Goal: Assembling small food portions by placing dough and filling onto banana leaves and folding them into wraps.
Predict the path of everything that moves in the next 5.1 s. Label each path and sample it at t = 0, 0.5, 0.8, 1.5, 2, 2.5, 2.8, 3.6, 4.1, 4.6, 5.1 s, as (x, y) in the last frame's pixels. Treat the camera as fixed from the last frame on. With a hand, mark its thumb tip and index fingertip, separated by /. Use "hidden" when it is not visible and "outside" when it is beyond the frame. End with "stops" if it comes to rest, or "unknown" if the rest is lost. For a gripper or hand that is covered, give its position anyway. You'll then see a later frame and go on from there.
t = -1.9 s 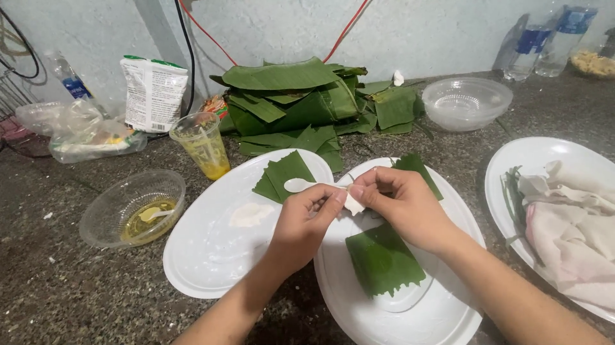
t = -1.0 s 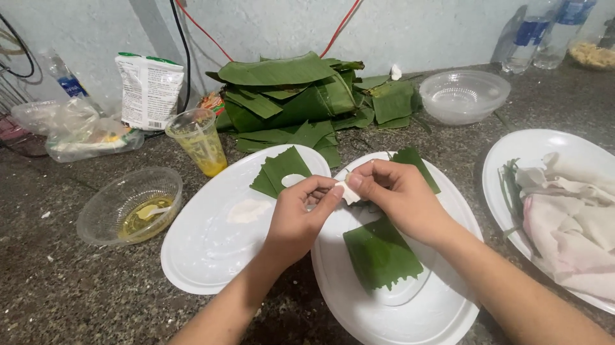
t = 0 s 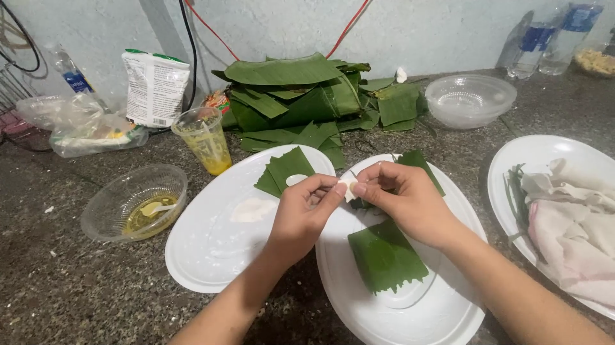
white dough piece: (348, 187) (350, 194) (350, 195) (351, 194) (351, 196) (350, 198) (352, 195) (381, 251) (382, 250) (382, 254) (381, 256)
left hand: (343, 186)/(348, 188) (348, 191)/(348, 193) (350, 192)/(350, 193) (342, 188)/(346, 190) (342, 186)/(349, 187) (344, 188)/(348, 190) (344, 186)/(348, 181) (370, 273)/(362, 239) (366, 272)/(369, 247) (366, 274)/(369, 255) (364, 269)/(367, 261)
right hand: (352, 194)/(349, 192) (352, 188)/(346, 190) (353, 187)/(347, 190) (352, 196)/(347, 193) (353, 194)/(350, 192) (351, 194)/(347, 193) (351, 197)/(348, 192) (377, 246)/(381, 244) (383, 252)/(398, 241) (382, 254)/(402, 237) (382, 256)/(404, 240)

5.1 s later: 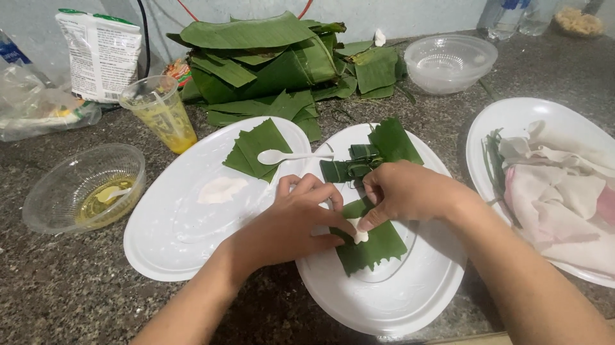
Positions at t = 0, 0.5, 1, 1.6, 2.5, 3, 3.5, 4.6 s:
clear plastic cup of yellow filling: (162, 115) (162, 115) (162, 115) (213, 103) (293, 148) (295, 159) (301, 168) (304, 177)
white plastic spoon with yellow residue: (165, 109) hidden hidden hidden (295, 173) (290, 177) (298, 172) (325, 171)
left hand: (342, 244)/(345, 236) (279, 173)/(280, 163) (182, 131)/(153, 94) (241, 118)/(188, 84) (314, 193)/(279, 114) (315, 188)/(279, 120) (318, 187)/(293, 132) (315, 181)/(294, 139)
right hand: (360, 230)/(382, 212) (352, 181)/(359, 177) (348, 161)/(351, 171) (342, 161)/(341, 156) (331, 184)/(325, 115) (310, 220)/(316, 179) (312, 198)/(309, 189) (339, 177)/(346, 166)

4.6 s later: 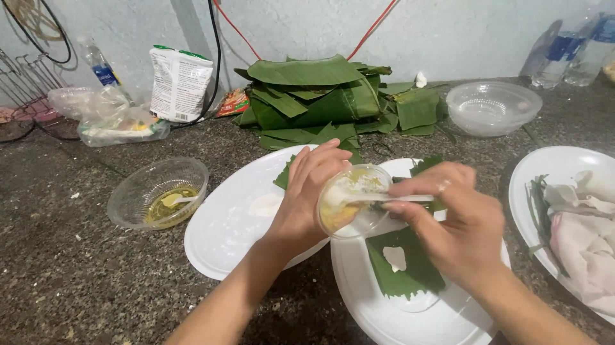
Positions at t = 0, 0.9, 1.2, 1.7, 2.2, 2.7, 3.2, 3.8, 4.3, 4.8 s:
clear plastic cup of yellow filling: (354, 201) (367, 216) (360, 200) (273, 136) (282, 141) (284, 141) (284, 142) (285, 142) (285, 142) (349, 178)
white plastic spoon with yellow residue: (375, 197) (373, 214) (396, 179) (404, 212) (404, 220) (402, 223) (407, 221) (408, 219) (413, 207) (403, 168)
left hand: (362, 206)/(348, 167) (374, 222)/(366, 181) (367, 218)/(350, 164) (306, 157)/(253, 113) (313, 154)/(260, 118) (314, 155)/(261, 119) (315, 156)/(261, 119) (317, 157)/(263, 119) (316, 156)/(264, 119) (358, 214)/(337, 147)
right hand: (387, 204)/(394, 195) (366, 213)/(371, 210) (436, 159)/(436, 161) (413, 179)/(413, 186) (401, 191)/(415, 203) (397, 198)/(404, 203) (403, 193)/(410, 202) (403, 191)/(413, 200) (416, 175)/(424, 183) (430, 159)/(438, 152)

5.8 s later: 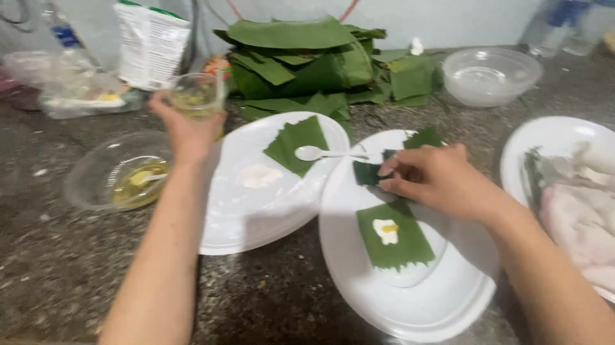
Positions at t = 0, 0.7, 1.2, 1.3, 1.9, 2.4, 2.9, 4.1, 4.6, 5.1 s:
white dough piece: (385, 231) (385, 231) (385, 231) (385, 231) (385, 231) (385, 231) (385, 231) (359, 174) (356, 170) (361, 177)
square banana leaf piece: (394, 236) (394, 236) (394, 236) (394, 236) (394, 236) (394, 236) (394, 236) (373, 178) (361, 176) (365, 183)
clear plastic cup of yellow filling: (197, 100) (197, 115) stops
left hand: (227, 115)/(172, 89) (381, 259)/(371, 218) (379, 259)/(377, 214) (377, 258)/(374, 216) (375, 257)/(372, 217) (377, 252)/(375, 216) (377, 250)/(367, 213) (351, 160)/(354, 185) (346, 155)/(353, 175) (346, 158)/(363, 175)
right hand: (387, 187)/(385, 183) (402, 228)/(411, 229) (409, 218)/(401, 222) (400, 222)/(404, 223) (390, 236)/(403, 237) (401, 226)/(397, 224) (413, 207)/(418, 210) (382, 150)/(382, 164) (380, 154)/(369, 173) (364, 173)/(365, 182)

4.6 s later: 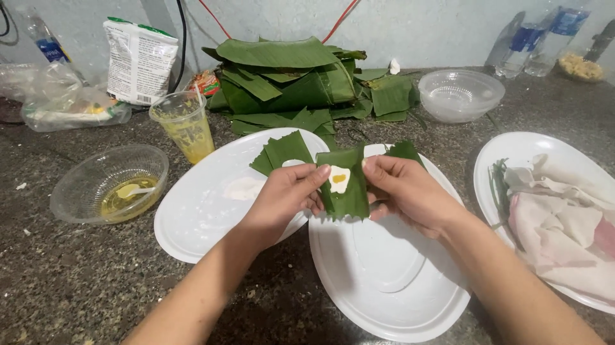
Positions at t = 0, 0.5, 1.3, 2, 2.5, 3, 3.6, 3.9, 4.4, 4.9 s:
square banana leaf piece: (343, 184) (346, 191) (350, 190) (349, 192) (349, 194) (345, 203) (347, 204) (337, 186) (351, 193) (336, 185)
left hand: (329, 166)/(336, 184) (329, 168)/(346, 184) (342, 180)/(348, 170) (342, 191)/(342, 165) (347, 192)/(347, 179) (342, 190)/(347, 192) (338, 184)/(344, 190) (329, 173)/(334, 171) (341, 187)/(344, 173) (324, 166)/(328, 167)
right hand: (361, 165)/(351, 182) (347, 182)/(347, 191) (351, 184)/(347, 191) (352, 184)/(347, 180) (353, 185)/(351, 173) (355, 186)/(347, 175) (355, 194)/(347, 181) (353, 191)/(345, 150) (355, 177)/(352, 176) (353, 183)/(348, 155)

